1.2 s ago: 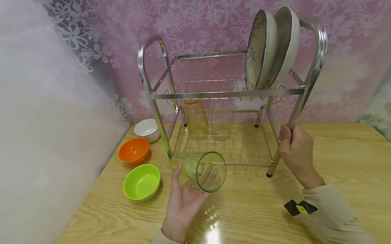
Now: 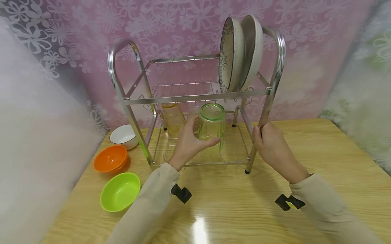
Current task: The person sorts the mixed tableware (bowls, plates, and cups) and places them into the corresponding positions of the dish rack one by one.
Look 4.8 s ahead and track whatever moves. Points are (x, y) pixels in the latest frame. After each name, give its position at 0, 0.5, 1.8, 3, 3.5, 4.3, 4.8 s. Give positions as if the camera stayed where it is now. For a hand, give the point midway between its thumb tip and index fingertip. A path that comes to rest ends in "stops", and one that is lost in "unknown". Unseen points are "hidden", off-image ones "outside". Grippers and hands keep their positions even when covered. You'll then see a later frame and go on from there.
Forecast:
green transparent glass: (211, 129) (226, 119) (226, 117) (226, 117) (227, 116) (229, 112) (223, 117)
left hand: (218, 127) (230, 112) (231, 107) (232, 106) (231, 104) (232, 103) (225, 124)

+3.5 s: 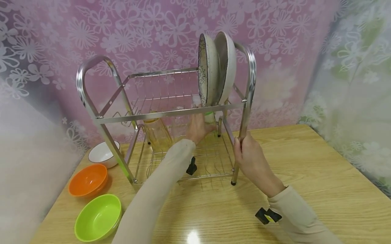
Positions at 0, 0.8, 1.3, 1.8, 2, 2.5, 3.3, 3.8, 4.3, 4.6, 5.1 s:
lime green bowl: (98, 218) (98, 218) (98, 218) (98, 218) (98, 218) (98, 218) (98, 218) (98, 218) (107, 214) (112, 212) (124, 213)
left hand: (213, 115) (213, 114) (207, 136) (175, 159) (163, 165) (134, 180) (107, 190) (98, 198) unknown

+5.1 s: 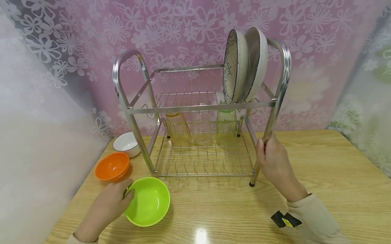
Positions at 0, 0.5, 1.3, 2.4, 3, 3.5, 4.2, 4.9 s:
lime green bowl: (147, 201) (179, 174) (160, 151) (161, 152) (169, 163) (169, 157) (161, 154) (161, 154)
left hand: (137, 193) (172, 158) (180, 145) (181, 145) (174, 145) (177, 149) (96, 165) (109, 174)

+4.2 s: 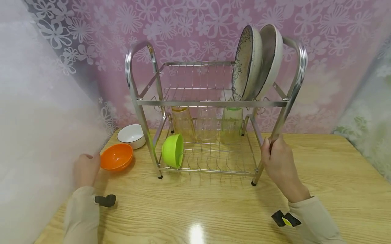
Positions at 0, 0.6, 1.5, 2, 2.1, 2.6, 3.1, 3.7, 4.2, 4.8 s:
orange bowl: (117, 157) (117, 160) (129, 177) (183, 168) (186, 166) (185, 161) (182, 152) (194, 140) (181, 142) (184, 145)
left hand: (100, 155) (113, 165) (126, 172) (173, 159) (175, 159) (175, 156) (172, 141) (193, 130) (200, 141) (206, 144)

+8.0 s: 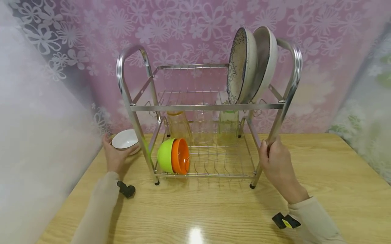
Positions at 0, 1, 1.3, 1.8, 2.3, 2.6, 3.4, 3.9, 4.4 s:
small white bowl with dark rim: (126, 142) (120, 138) (110, 142) (115, 166) (169, 175) (198, 160) (200, 157) stops
left hand: (126, 139) (126, 136) (116, 144) (116, 174) (174, 184) (205, 166) (213, 157) (212, 156) (215, 154)

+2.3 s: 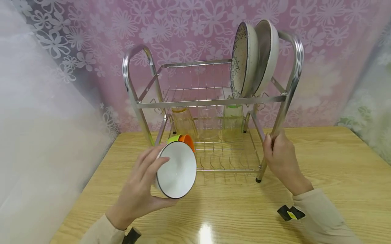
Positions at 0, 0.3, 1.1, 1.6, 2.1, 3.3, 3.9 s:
small white bowl with dark rim: (175, 169) (203, 156) (206, 153) (204, 154) (206, 152) stops
left hand: (180, 177) (210, 161) (218, 152) (217, 151) (220, 149) (219, 148) (217, 146)

